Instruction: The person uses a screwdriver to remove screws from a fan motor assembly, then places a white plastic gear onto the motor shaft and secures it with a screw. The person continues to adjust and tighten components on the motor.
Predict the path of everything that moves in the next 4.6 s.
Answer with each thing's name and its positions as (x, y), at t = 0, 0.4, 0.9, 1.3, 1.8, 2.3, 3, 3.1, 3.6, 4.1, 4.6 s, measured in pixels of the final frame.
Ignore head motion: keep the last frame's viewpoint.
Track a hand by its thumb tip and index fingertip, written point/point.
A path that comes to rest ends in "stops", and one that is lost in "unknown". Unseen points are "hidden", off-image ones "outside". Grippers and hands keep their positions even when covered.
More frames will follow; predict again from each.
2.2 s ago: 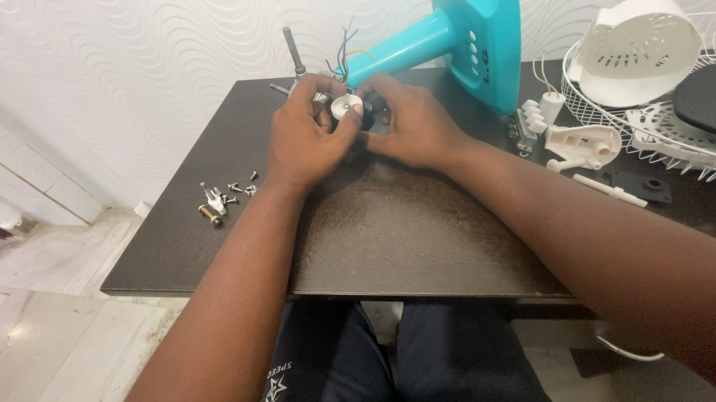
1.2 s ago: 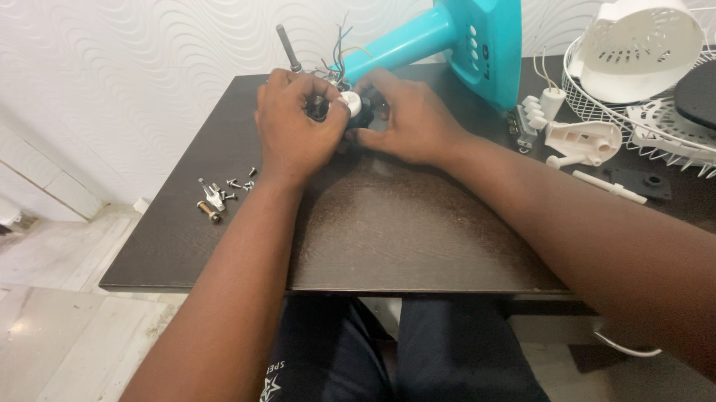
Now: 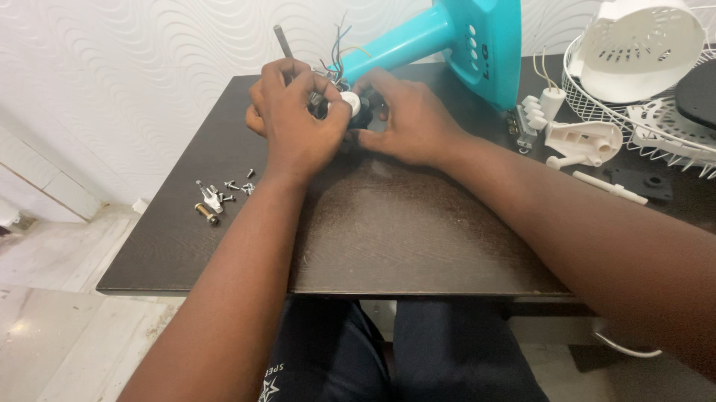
left hand: (340, 107)/(333, 102) (336, 108)/(333, 100) (341, 107)/(338, 102) (340, 105)/(339, 104) (334, 108)/(330, 96) (362, 115)/(338, 103) (358, 114)/(346, 96) (358, 116)/(341, 95) (354, 115)/(346, 95) (357, 118)/(346, 99) (367, 109)/(350, 97)

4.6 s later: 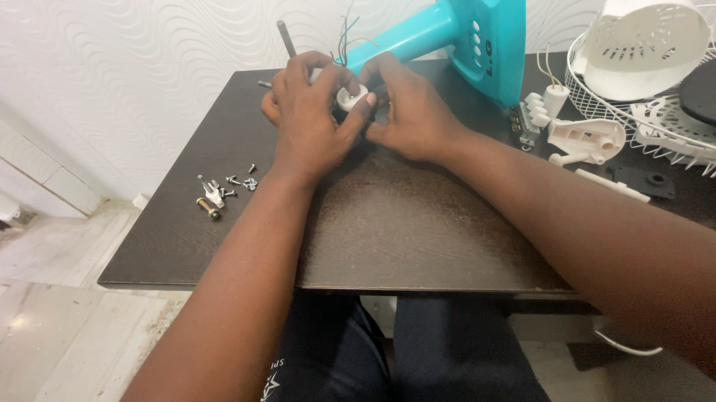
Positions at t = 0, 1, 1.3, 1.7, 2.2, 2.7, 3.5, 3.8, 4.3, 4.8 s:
fan motor assembly: (322, 103) (322, 102) (327, 100) (314, 92) (317, 96) (317, 92) (315, 92) (315, 91) (318, 89) (321, 90)
white plastic gear: (351, 97) (351, 99) (353, 98) (359, 93) (363, 91) (362, 88) (365, 80) (364, 77) (364, 83) (366, 87)
yellow-handled screwdriver: hidden hidden hidden hidden hidden hidden (398, 87) (402, 81) (408, 52) (410, 58)
left hand: (370, 104)/(353, 92) (377, 102)/(350, 92) (378, 101)/(340, 81) (325, 73)/(290, 67) (324, 74)/(295, 68) (326, 69)/(300, 72) (340, 71)/(301, 75) (339, 72)/(299, 70) (338, 76)/(298, 65) (343, 77)/(302, 60)
right hand: (367, 123)/(369, 82) (364, 125)/(368, 82) (363, 124)/(367, 82) (362, 122)/(369, 78) (365, 119)/(372, 77) (368, 118)/(372, 75) (404, 95)/(401, 74) (410, 69)/(391, 71) (398, 57)/(397, 57) (398, 62)/(396, 72)

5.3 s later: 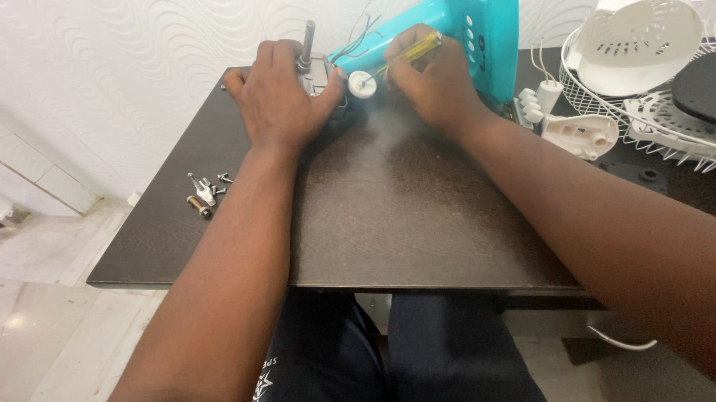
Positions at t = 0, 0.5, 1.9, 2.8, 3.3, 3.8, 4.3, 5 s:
white plastic gear: (361, 85) (364, 89) (362, 86) (366, 97) (363, 101) hidden hidden hidden
yellow-handled screwdriver: (402, 58) (397, 47) (400, 68) (408, 53) (379, 72) (371, 82) (377, 76) (376, 84)
left hand: (337, 72)/(297, 53) (323, 59)/(303, 59) (315, 63)/(304, 54) (321, 62)/(320, 49) (325, 70)/(328, 56) (337, 65)/(327, 55) (344, 75)/(327, 52) (343, 77)/(325, 51)
right hand: (392, 63)/(389, 59) (386, 63)/(383, 64) (389, 73)/(388, 72) (391, 57)/(391, 55) (353, 85)/(359, 57) (363, 99)/(354, 72) (364, 94)/(363, 66) (362, 98)/(363, 77)

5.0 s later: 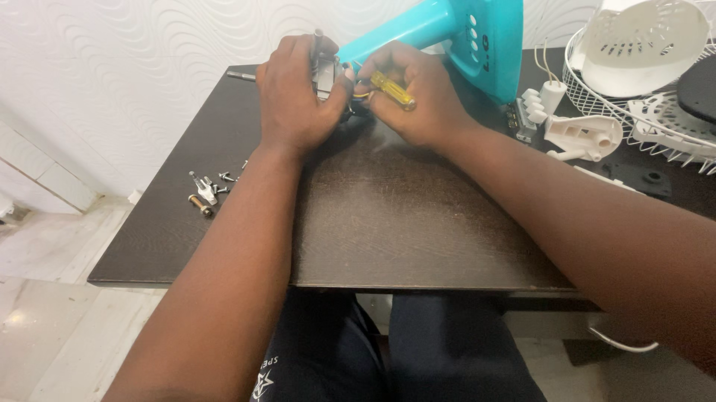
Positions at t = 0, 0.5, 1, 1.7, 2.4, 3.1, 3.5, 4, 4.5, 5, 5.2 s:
yellow-handled screwdriver: (380, 82) (401, 66) (412, 46) (410, 57) (406, 61) (406, 61) (409, 61) (403, 65) (401, 61) stops
left hand: (347, 74)/(329, 48) (347, 82)/(328, 45) (350, 91)/(326, 38) (348, 90)/(326, 56) (349, 89)/(321, 55) (345, 91)/(324, 59) (347, 89)/(325, 59) stops
right hand: (366, 95)/(367, 75) (381, 72)/(380, 67) (395, 41)/(392, 66) (397, 61)/(396, 62) (385, 57)/(389, 72) (381, 52)/(381, 80) (389, 63)/(398, 66) (384, 55)/(384, 83) (373, 40)/(389, 73) (386, 65)/(378, 75) (383, 68)/(382, 80)

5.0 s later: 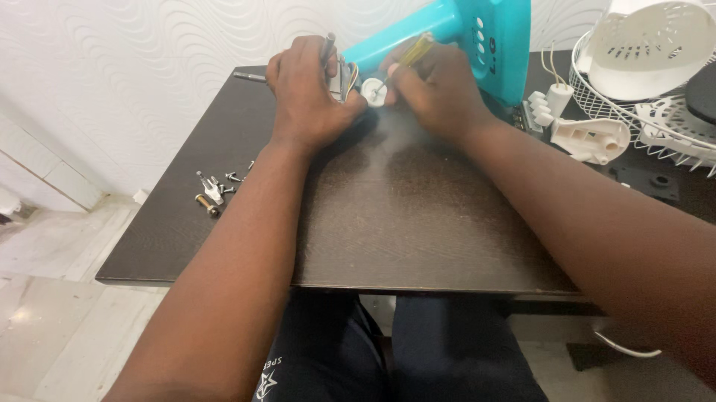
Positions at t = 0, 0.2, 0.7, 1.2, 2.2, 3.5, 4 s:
yellow-handled screwdriver: (404, 63) (404, 62) (406, 57) (410, 58) (410, 61) (408, 64) (420, 66)
right hand: (393, 65)/(385, 75) (390, 67)/(389, 80) (387, 61)/(409, 75) (388, 59)/(412, 71) (398, 73)/(407, 59) (385, 65)/(407, 73) (396, 53)/(415, 82)

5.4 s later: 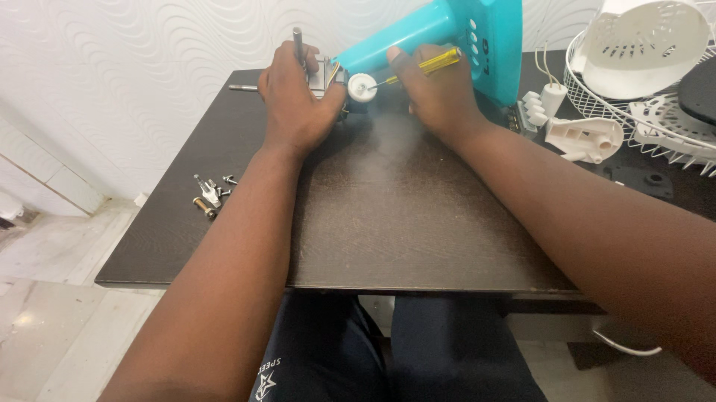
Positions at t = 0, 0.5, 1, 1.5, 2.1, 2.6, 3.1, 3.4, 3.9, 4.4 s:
left hand: (338, 84)/(311, 63) (333, 83)/(302, 53) (334, 81)/(301, 41) (325, 81)/(302, 46) (331, 77)/(302, 45) (321, 77)/(301, 43) (321, 78)/(304, 45) (321, 78)/(304, 49) stops

